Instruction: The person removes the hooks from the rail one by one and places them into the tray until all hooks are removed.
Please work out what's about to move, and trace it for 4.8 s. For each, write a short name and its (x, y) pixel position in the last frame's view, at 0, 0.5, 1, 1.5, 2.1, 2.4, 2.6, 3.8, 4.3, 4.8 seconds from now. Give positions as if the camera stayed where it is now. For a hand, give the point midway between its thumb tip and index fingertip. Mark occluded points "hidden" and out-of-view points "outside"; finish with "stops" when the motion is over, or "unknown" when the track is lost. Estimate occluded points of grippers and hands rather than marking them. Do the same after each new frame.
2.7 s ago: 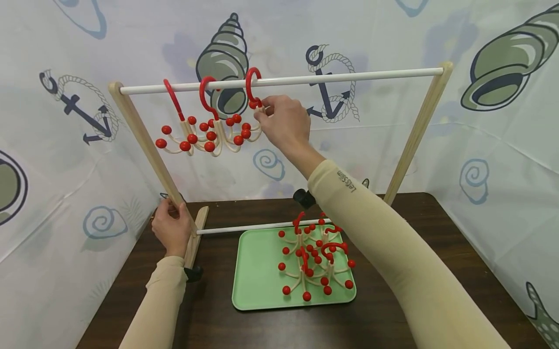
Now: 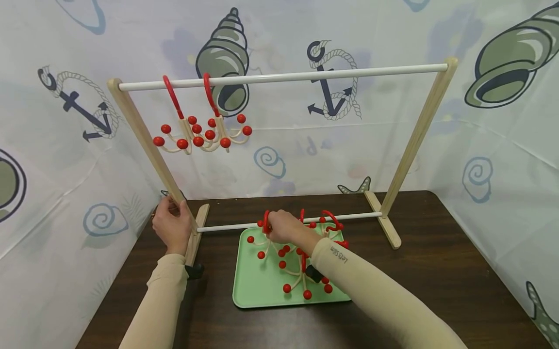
cream multi-prong hanger with red hook and balls: (219, 122) (219, 122) (219, 122) (219, 122) (219, 122) (219, 122) (219, 122) (227, 115) (242, 112) (250, 183)
right hand: (262, 236) (264, 235) (265, 234) (269, 237) (248, 178) (231, 135) (219, 120) (220, 114) (233, 112) (239, 179)

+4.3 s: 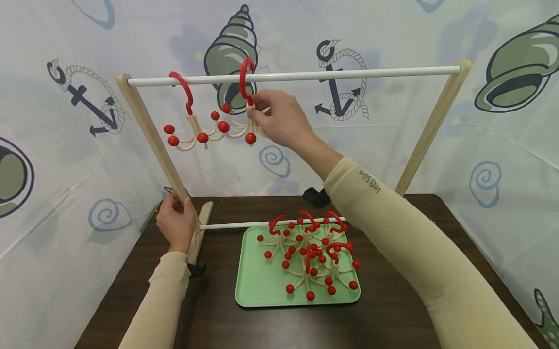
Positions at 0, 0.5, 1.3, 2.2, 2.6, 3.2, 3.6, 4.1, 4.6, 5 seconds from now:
cream multi-prong hanger with red hook and balls: (251, 111) (257, 182) (244, 243) (256, 244) stops
right hand: (242, 111) (246, 178) (234, 238) (249, 239) (249, 236) (258, 237) (248, 207) (222, 145) (188, 119) (177, 122)

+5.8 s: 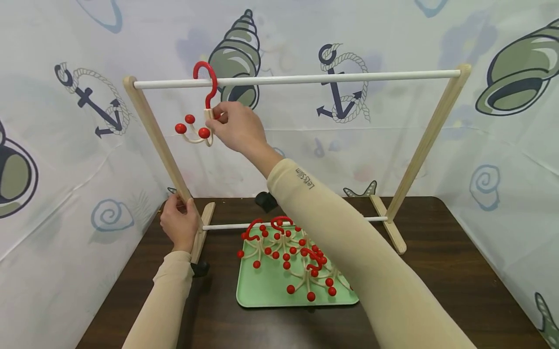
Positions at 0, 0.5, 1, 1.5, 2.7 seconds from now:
cream multi-prong hanger with red hook and balls: (209, 114) (236, 110) (253, 186) (257, 261) (263, 280)
right hand: (204, 121) (229, 118) (245, 191) (249, 265) (255, 279)

